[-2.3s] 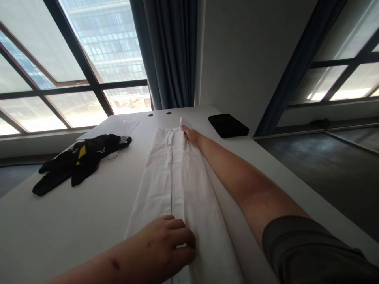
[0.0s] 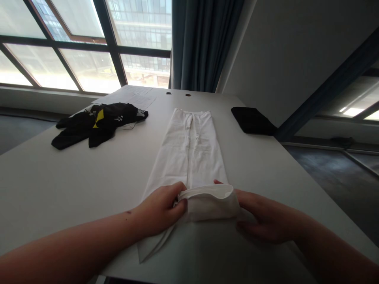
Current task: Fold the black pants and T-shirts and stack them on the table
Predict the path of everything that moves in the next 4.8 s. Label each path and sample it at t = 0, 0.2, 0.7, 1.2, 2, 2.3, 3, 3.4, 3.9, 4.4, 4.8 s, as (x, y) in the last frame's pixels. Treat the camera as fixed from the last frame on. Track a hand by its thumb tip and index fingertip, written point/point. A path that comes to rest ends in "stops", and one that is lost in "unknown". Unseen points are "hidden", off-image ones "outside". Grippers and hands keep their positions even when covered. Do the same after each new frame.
white drawstring pants: (189, 166) (190, 167) (190, 168) (194, 170) (196, 168) (194, 168) (192, 169) (194, 171) stops
left hand: (185, 202)/(184, 204) (190, 221)/(188, 211) (156, 223)/(181, 207) (150, 217)/(158, 225) (162, 162)/(161, 156) (165, 165)/(165, 164) (188, 166)/(175, 161) (182, 171)/(183, 166) (183, 166)/(186, 160) (188, 167)/(193, 164) (184, 161)/(186, 151)
right hand: (234, 224)/(210, 197) (226, 216)/(208, 200) (241, 219)/(219, 209) (254, 221)/(232, 215) (240, 169)/(231, 176) (227, 168)/(219, 160) (202, 173)/(208, 172) (218, 177)/(205, 174) (216, 176)/(204, 170) (196, 169)/(195, 164) (198, 161)/(200, 146)

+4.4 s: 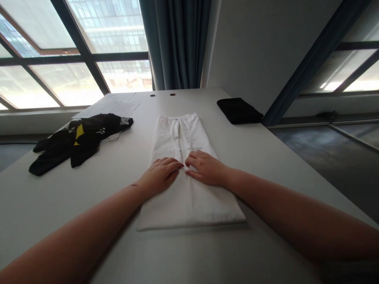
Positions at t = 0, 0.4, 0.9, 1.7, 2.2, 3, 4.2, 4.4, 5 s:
white drawstring pants: (186, 174) (186, 174) (186, 174) (188, 206) (185, 200) (186, 199) (187, 216) stops
left hand: (177, 171)/(183, 167) (174, 165)/(175, 154) (174, 178)/(175, 163) (163, 140)/(161, 133) (155, 130)/(157, 123) (157, 129)/(159, 126) (150, 177)/(150, 183) (169, 162)/(171, 160) (176, 162)/(173, 148)
right hand: (186, 171)/(186, 166) (188, 162)/(188, 146) (188, 176)/(186, 157) (199, 137)/(198, 132) (200, 127)/(198, 121) (198, 127)/(194, 121) (222, 169)/(214, 175) (204, 156)/(195, 152) (193, 157)/(194, 144)

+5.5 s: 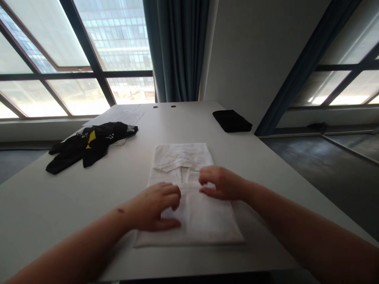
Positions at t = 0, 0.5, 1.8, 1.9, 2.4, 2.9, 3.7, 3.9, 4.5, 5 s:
white drawstring pants: (185, 196) (184, 174) (193, 193) (194, 193) (193, 192) (193, 189) (193, 189) (193, 189) (193, 198) (191, 201)
left hand: (178, 217)/(174, 208) (151, 203)/(165, 201) (165, 165)/(166, 166) (166, 164)/(168, 164) (163, 165)/(163, 167) (179, 193)/(181, 173) (167, 179)/(169, 165) (167, 179)/(168, 165) (158, 169)/(163, 170) (166, 174)/(169, 173)
right hand: (199, 190)/(201, 187) (213, 199)/(201, 199) (218, 170)/(223, 174) (219, 169)/(223, 173) (215, 168)/(211, 165) (197, 184)/(194, 167) (205, 176)/(204, 163) (212, 173)/(211, 165) (211, 168)/(217, 169) (210, 170)/(204, 161)

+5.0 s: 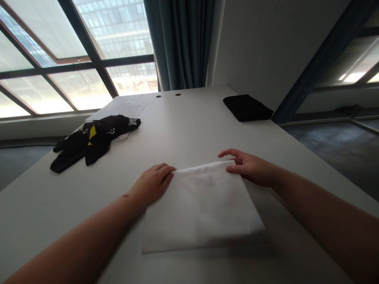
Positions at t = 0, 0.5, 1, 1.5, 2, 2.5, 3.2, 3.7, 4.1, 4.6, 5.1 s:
white drawstring pants: (203, 207) (192, 203) (187, 204) (185, 206) (189, 203) (190, 202) (222, 94) (243, 72) (247, 102) (251, 102) (251, 102)
left hand: (172, 174)/(176, 172) (172, 174)/(173, 170) (171, 172)/(174, 170) (169, 170)/(171, 173) (169, 171)/(167, 177) (166, 170)/(165, 177) (163, 168)/(163, 173) (163, 164)/(161, 169) (165, 163)/(162, 168) (162, 161)/(161, 165) (120, 143)/(115, 139)
right hand: (225, 170)/(216, 157) (218, 194)/(204, 181) (215, 189)/(201, 179) (214, 192)/(202, 184) (219, 180)/(209, 176) (221, 183)/(206, 160) (232, 57)/(219, 53) (256, 78)/(266, 59) (253, 109)/(256, 99) (241, 121)/(241, 122) (230, 135)/(229, 137)

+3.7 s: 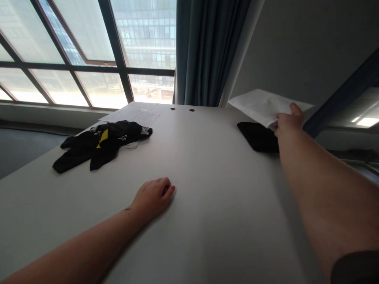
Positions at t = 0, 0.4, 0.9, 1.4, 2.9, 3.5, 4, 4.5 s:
white drawstring pants: (266, 106) (266, 134) (272, 136) stops
black T-shirt with yellow and white print: (106, 140) (106, 140) (106, 140) (104, 140) (174, 161) (181, 164) (208, 198) (190, 165)
left hand: (172, 187)/(168, 193) (174, 186)/(169, 191) (171, 184)/(169, 187) (129, 152)/(125, 147) (181, 163)/(183, 150) (180, 158)/(177, 158) (206, 182)/(202, 182) (172, 152)/(170, 151)
right hand: (280, 113)/(292, 98) (270, 141)/(275, 132) (257, 151)/(257, 153) (246, 167)/(244, 168) (236, 163)/(233, 164) (228, 167)/(228, 163) (244, 156)/(247, 153) (216, 179)/(213, 174)

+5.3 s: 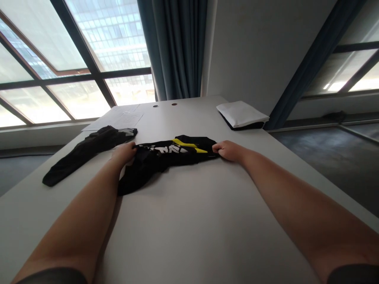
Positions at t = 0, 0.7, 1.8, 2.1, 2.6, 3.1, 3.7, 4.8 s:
black T-shirt with yellow and white print: (167, 155) (183, 153) (183, 148) (183, 148) (185, 149) (190, 152) (187, 157) (191, 182)
left hand: (139, 148)/(138, 150) (170, 168)/(174, 151) (152, 147)/(154, 147) (152, 152)/(154, 151) (145, 145)/(142, 153) (143, 145)/(142, 151) (141, 139)/(142, 150) (179, 166)/(177, 166)
right hand: (220, 154)/(219, 155) (191, 166)/(187, 163) (192, 162)/(188, 158) (201, 155)/(197, 157) (203, 147)/(204, 153) (186, 166)/(182, 168) (201, 159)/(199, 158) (186, 182)/(187, 184)

